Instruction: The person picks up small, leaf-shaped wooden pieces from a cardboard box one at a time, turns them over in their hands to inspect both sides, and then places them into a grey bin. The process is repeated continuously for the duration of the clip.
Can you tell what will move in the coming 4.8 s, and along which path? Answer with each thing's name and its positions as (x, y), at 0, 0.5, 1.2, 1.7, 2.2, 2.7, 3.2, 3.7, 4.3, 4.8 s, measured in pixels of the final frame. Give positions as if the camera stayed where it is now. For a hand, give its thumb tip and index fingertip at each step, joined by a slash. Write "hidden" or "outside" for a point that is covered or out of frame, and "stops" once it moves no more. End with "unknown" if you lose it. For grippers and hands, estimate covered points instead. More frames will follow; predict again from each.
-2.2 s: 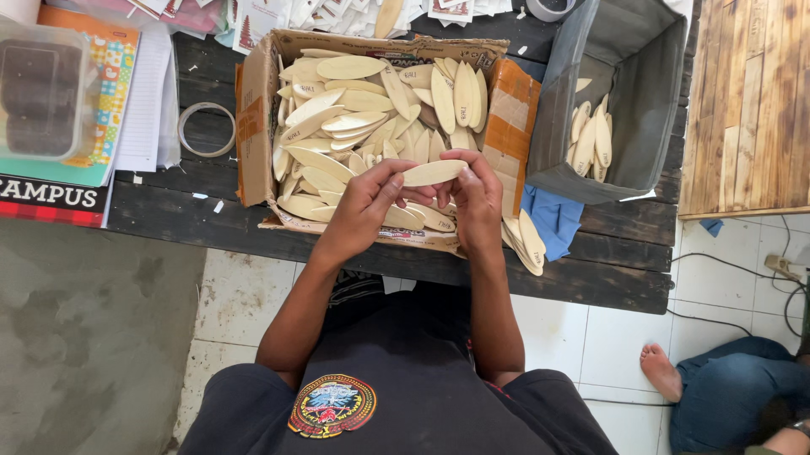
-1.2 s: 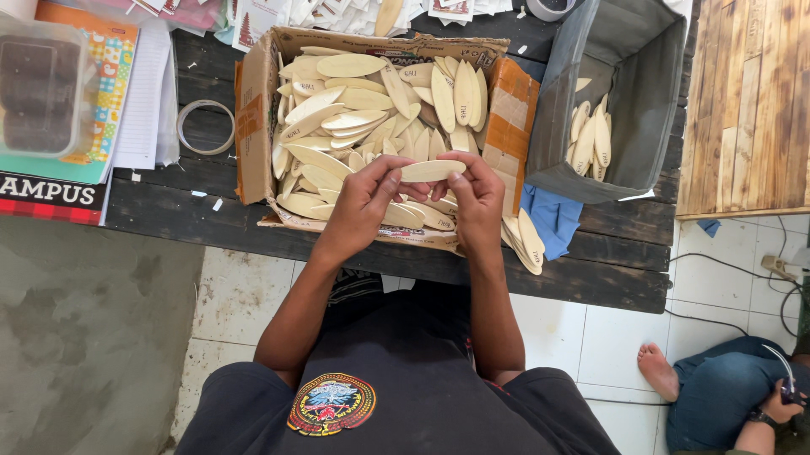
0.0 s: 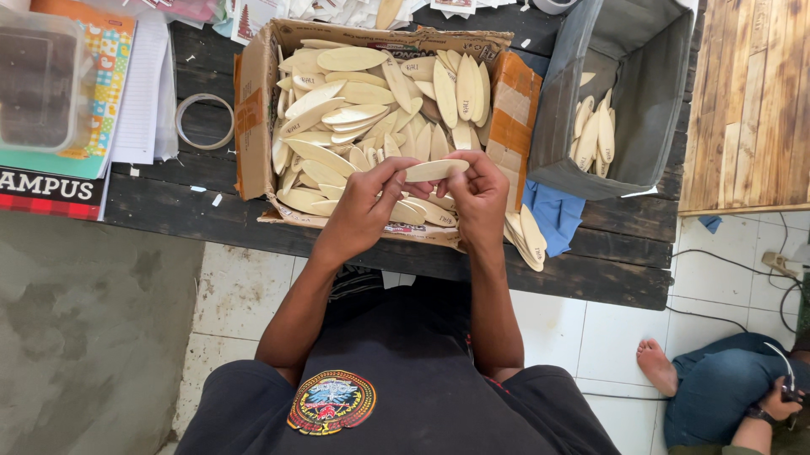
left hand: (403, 174)/(425, 163) (414, 180)/(432, 171) (410, 189)/(437, 174) (410, 199)/(438, 182) (416, 200)/(440, 162) (422, 208)/(447, 179) (417, 196)/(442, 166) (419, 174)/(424, 163) (419, 177)/(421, 177) (418, 174)/(422, 176)

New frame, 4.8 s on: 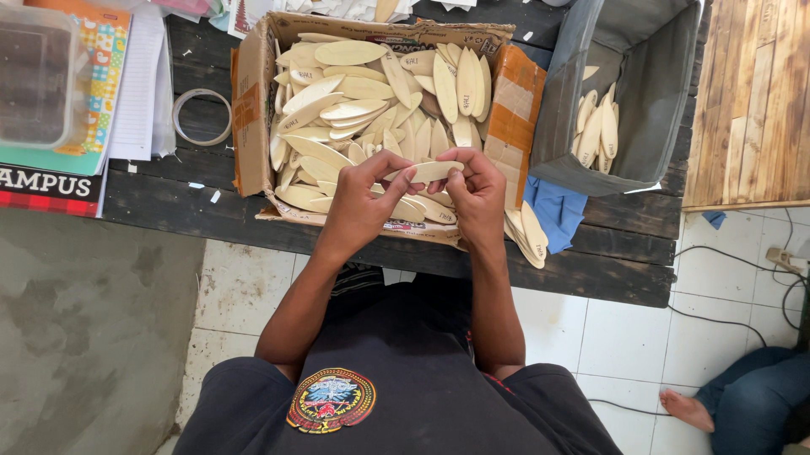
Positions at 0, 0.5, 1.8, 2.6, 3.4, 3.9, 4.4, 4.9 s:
left hand: (417, 170)/(421, 172) (414, 167)/(419, 169) (415, 169)/(419, 169) (417, 176)/(418, 171) (421, 187)/(422, 182) (422, 197)/(421, 189) (422, 198)/(423, 192) (414, 181)/(428, 177)
right hand: (450, 170)/(440, 154) (453, 168)/(440, 152) (456, 167)/(438, 148) (438, 170)/(433, 152) (440, 175)/(435, 142) (440, 177)/(432, 146) (437, 178)/(434, 145) (455, 160)/(463, 144)

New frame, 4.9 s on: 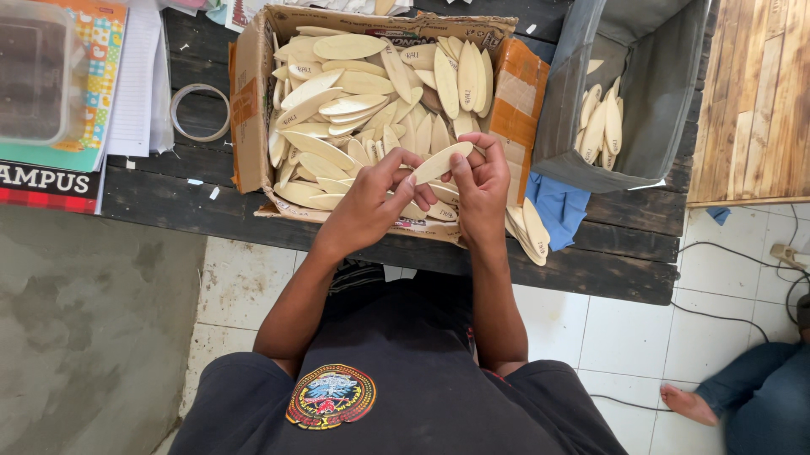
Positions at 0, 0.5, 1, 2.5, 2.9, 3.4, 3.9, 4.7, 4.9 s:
leaf-shaped wooden piece: (439, 163) (437, 166) (440, 166) (421, 162) (422, 167) (423, 166) (425, 167) (530, 188) (541, 209)
left hand: (414, 177)/(428, 173) (408, 187)/(439, 151) (409, 186)/(429, 153) (411, 162)/(413, 155) (390, 151)/(402, 162) (401, 155)/(402, 151) (404, 158)/(405, 158) (418, 158)/(423, 167) (420, 159)/(426, 167)
right hand: (456, 156)/(464, 139) (457, 155)/(460, 133) (459, 153)/(459, 136) (440, 162)/(442, 145) (439, 160)/(443, 145) (433, 164)/(443, 146) (463, 152)/(450, 148) (518, 196)/(543, 175) (530, 212)/(552, 198)

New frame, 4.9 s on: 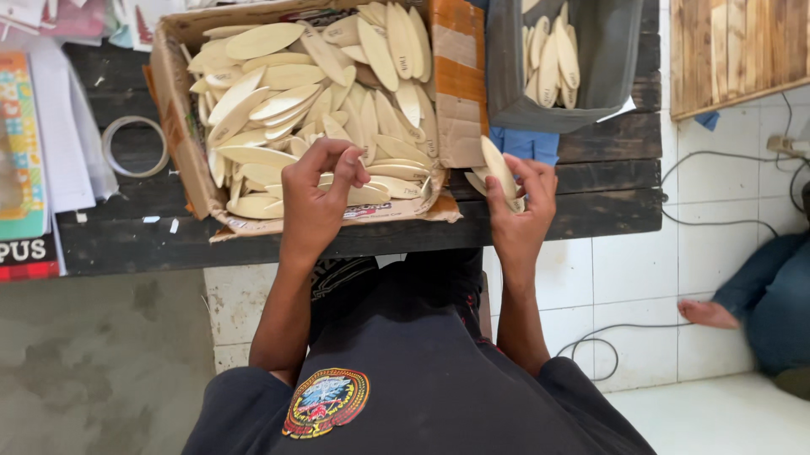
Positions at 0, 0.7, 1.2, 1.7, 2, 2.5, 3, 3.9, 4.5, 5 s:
leaf-shaped wooden piece: (499, 168) (508, 182) (502, 185) stops
leaf-shaped wooden piece: (397, 169) (397, 169) (397, 169) (363, 174) (355, 144) (360, 136) (362, 138) stops
left hand: (353, 149)/(363, 155) (370, 158)/(377, 157) (329, 142)/(349, 140) (322, 142)/(342, 138) (336, 146)/(339, 129) (314, 146)/(337, 133) (329, 160)/(349, 135) (326, 158)/(349, 134) (332, 156)/(352, 133) (337, 157)/(353, 133)
right hand: (488, 174)/(508, 154) (497, 185)/(519, 171) (407, 171)/(407, 158) (358, 188)/(356, 176) (353, 151)/(351, 137) (379, 127)/(375, 109) (387, 126)/(381, 108) stops

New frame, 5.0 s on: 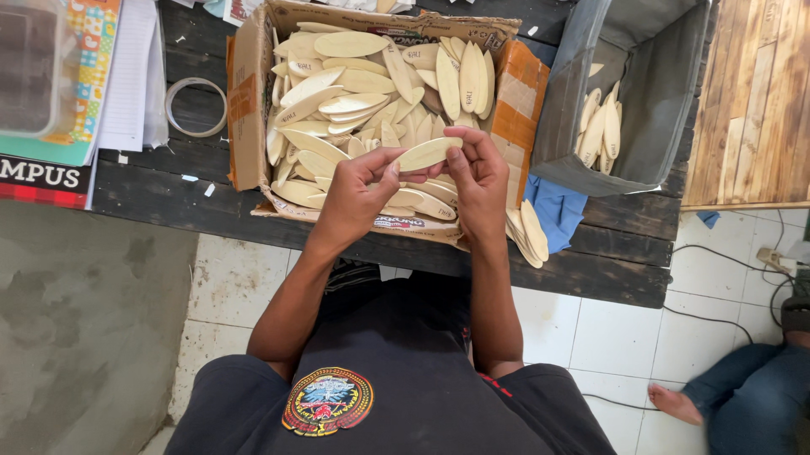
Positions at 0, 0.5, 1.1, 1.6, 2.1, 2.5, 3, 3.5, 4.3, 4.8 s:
leaf-shaped wooden piece: (427, 154) (422, 157) (420, 158) (413, 159) (407, 162) (401, 162) (407, 167) (409, 172) stops
left hand: (402, 166)/(422, 148) (403, 175)/(422, 147) (397, 177)/(424, 151) (408, 175)/(404, 140) (399, 177)/(407, 147) (400, 176)/(403, 154) (395, 184)/(411, 163) (398, 185)/(418, 172) (394, 182)/(418, 168) (397, 184)/(423, 167)
right hand: (453, 147)/(448, 128) (450, 150)/(447, 132) (446, 151)/(443, 134) (436, 154)/(434, 137) (431, 157)/(426, 144) (425, 158)/(420, 146) (419, 166)/(419, 159) (427, 170)/(420, 161) (429, 175)/(414, 153) (430, 168)/(418, 160)

